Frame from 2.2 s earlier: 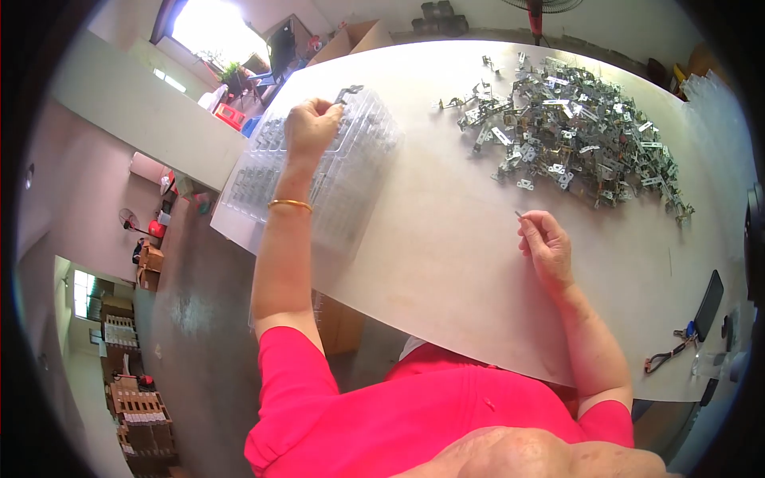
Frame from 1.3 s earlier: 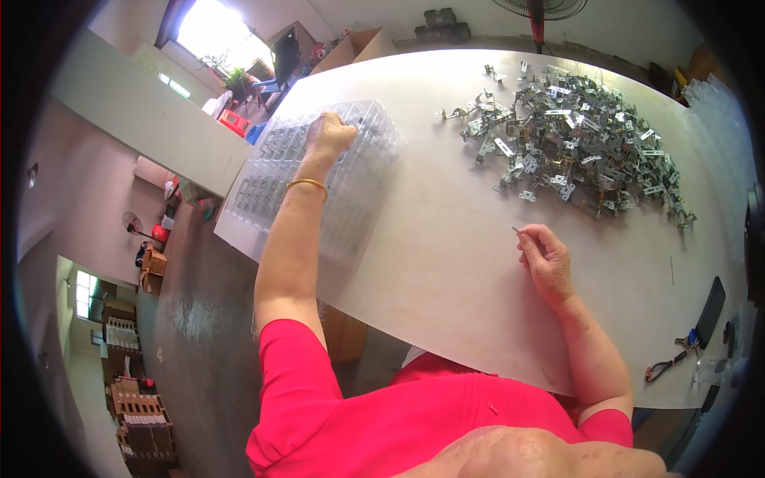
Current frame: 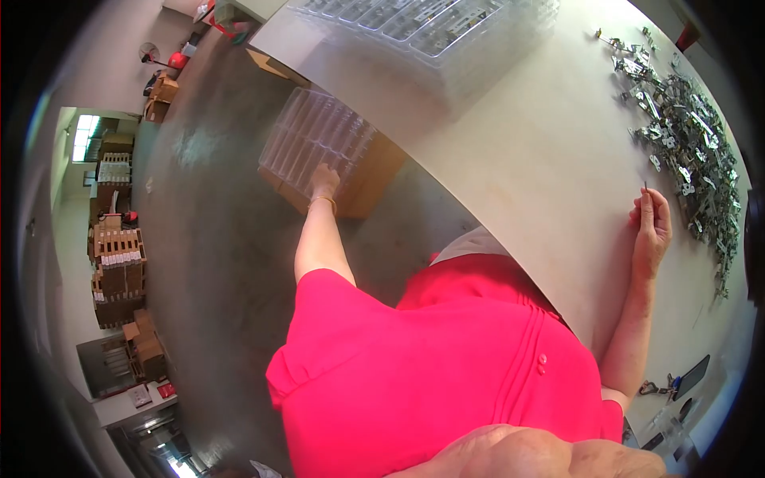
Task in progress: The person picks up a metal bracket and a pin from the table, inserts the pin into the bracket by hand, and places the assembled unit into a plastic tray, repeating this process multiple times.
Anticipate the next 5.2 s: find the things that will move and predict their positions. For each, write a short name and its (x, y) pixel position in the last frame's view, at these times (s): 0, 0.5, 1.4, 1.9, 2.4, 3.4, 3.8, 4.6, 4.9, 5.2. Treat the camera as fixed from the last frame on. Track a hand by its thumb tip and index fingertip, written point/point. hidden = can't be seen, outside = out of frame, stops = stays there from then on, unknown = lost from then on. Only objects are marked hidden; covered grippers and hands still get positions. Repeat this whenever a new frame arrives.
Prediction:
clear plastic tray: (316, 143) (320, 157) outside outside outside outside stops
left hand: (333, 169)/(326, 165) (342, 187)/(338, 185) (290, 27)/(290, 26) outside outside (261, 6)/(267, 10) outside/(281, 5) outside (626, 101)/(638, 94) (658, 111)/(669, 113)

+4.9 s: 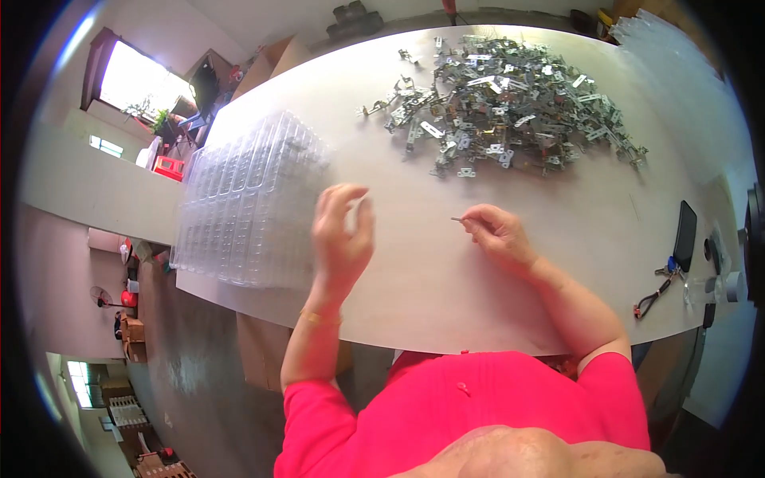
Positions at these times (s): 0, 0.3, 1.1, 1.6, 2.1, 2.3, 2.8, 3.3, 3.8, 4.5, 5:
thin metal pin: (457, 220) (457, 220) (458, 217) (424, 176) (428, 178) stops
metal bracket: hidden hidden (431, 138) (411, 181) (413, 180) (413, 181) (412, 180) (415, 183) (426, 194) (415, 181) (414, 182)
left hand: (361, 203)/(361, 189) (427, 138)/(437, 126) (431, 138)/(432, 131) (405, 177)/(416, 186) (412, 180)/(413, 185) (413, 180)/(412, 187) (411, 180)/(415, 189) (416, 185)/(413, 191) (427, 196)/(423, 197) (407, 180)/(416, 189) (409, 184)/(413, 191)
right hand: (467, 226)/(464, 223) (467, 224)/(465, 221) (467, 223)/(464, 219) (433, 186)/(430, 184) (436, 188)/(434, 187) stops

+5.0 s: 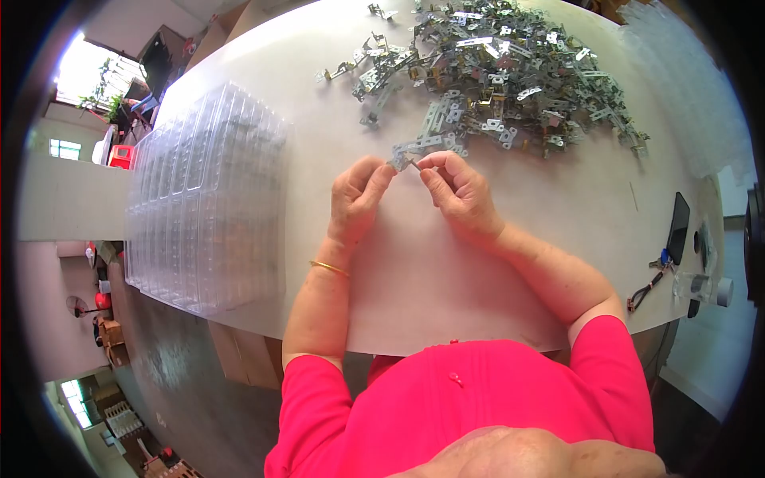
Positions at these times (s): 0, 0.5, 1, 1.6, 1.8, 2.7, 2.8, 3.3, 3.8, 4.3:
thin metal pin: (414, 164) (418, 169) (422, 178) (433, 153) (427, 160) (414, 164) stops
metal bracket: (393, 165) (410, 185) (410, 181) (398, 172) (392, 168) (391, 162) (390, 161) (410, 177) (388, 159) (394, 168)
left hand: (388, 168)/(392, 176) (402, 188)/(398, 195) (397, 179)/(402, 192) (394, 174)/(404, 143) (390, 175)/(400, 147) (387, 163)/(398, 182) (388, 164)/(396, 182) (411, 181)/(406, 187) (380, 160)/(392, 182) (387, 169)/(393, 188)
right hand: (424, 176)/(422, 169) (426, 173)/(418, 179) (425, 187)/(428, 182) (442, 159)/(434, 157) (436, 163)/(427, 165) (424, 175)/(421, 169) stops

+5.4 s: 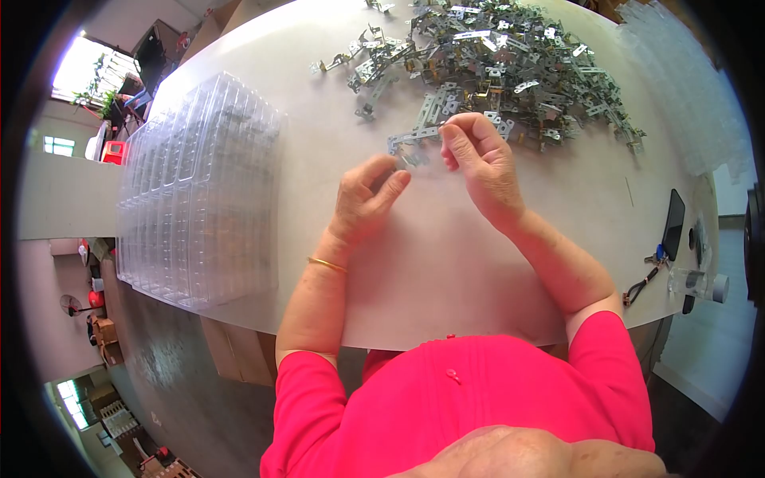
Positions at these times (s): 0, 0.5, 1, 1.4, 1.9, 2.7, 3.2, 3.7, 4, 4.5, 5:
thin metal pin: (441, 125) (420, 146) (408, 154) (408, 164) (424, 137) (439, 130) (396, 186) (395, 188) (394, 190) (392, 190) (388, 198)
metal bracket: (404, 161) (409, 165) (397, 149) (405, 157) (408, 146) (396, 138) (93, 217) (109, 240) (117, 229) (123, 235) hidden
left hand: (406, 176)/(401, 176) (411, 184)/(416, 169) (404, 172)/(408, 146) (413, 179)/(409, 146) (407, 190)/(421, 167) (389, 167)/(381, 160) (105, 243)/(105, 236) (107, 244)/(107, 247) (118, 240)/(116, 244) (115, 245)/(115, 242) (166, 233)/(160, 220)
right hand: (446, 131)/(440, 134) (428, 149)/(422, 149) (422, 158)/(417, 152) (422, 168)/(419, 162) (434, 143)/(432, 141) (446, 142)/(439, 132) (405, 190)/(403, 191) (404, 190)/(404, 192) (403, 191)/(403, 192) (403, 192)/(403, 195) (402, 202)/(402, 199)

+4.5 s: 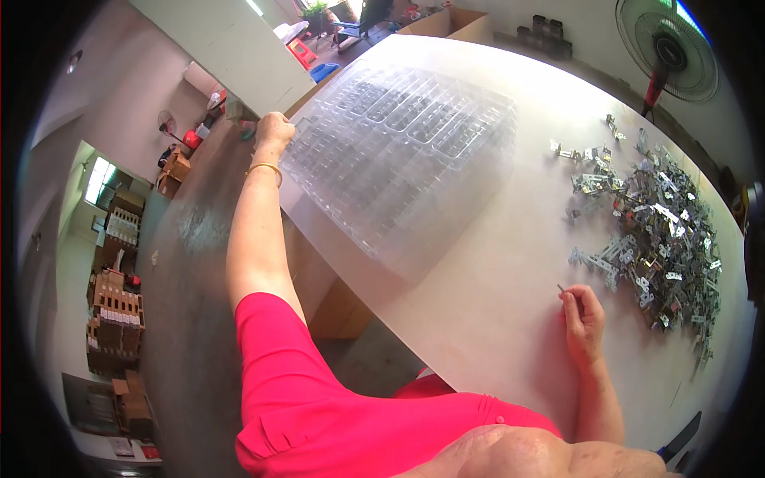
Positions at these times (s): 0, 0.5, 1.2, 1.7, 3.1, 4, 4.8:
thin metal pin: (562, 288) (558, 292) (544, 316) (607, 277) (609, 277) (594, 272) (605, 277)
metal bracket: (589, 261) (589, 261) (595, 259) (569, 255) (576, 270) (572, 259) (571, 298)
left hand: (286, 126)/(287, 124) (464, 201)/(480, 193) (598, 270)/(604, 264) (586, 251)/(586, 256) (578, 273)/(577, 275) (578, 259)/(578, 267) (579, 297)/(577, 298)
right hand: (567, 295)/(566, 297) (564, 302)/(565, 300) (556, 323)/(556, 320) (609, 288)/(604, 286) (606, 284)/(605, 283) (595, 283)/(591, 283) (601, 287)/(597, 284)

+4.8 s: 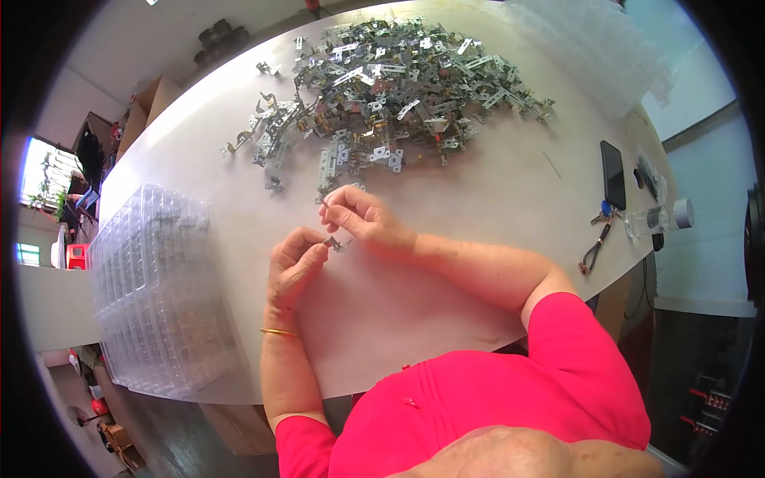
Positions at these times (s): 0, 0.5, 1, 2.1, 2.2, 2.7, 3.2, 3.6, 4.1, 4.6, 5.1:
thin metal pin: (325, 203) (314, 235) (326, 197) (310, 221) (312, 220) (311, 226) (319, 207) (314, 215) stops
metal bracket: (333, 244) (309, 229) (302, 217) (298, 223) (298, 222) (311, 226) (295, 221) (297, 221) (309, 228) (329, 243) (312, 224)
left hand: (323, 246)/(326, 245) (301, 228)/(309, 235) (271, 225)/(294, 208) (295, 224)/(302, 234) (294, 225)/(302, 233) (313, 231)/(315, 236) (288, 224)/(296, 236) (288, 223)/(296, 236) (306, 233)/(311, 239) (325, 247)/(325, 247) (315, 231)/(309, 230)
right hand: (331, 215)/(327, 215) (325, 236)/(322, 232) (332, 205)/(327, 205) (321, 230)/(323, 229) (322, 230)/(323, 226) (323, 233)/(321, 225) (327, 217)/(327, 220) (323, 223)/(326, 226) (325, 218)/(323, 223) stops

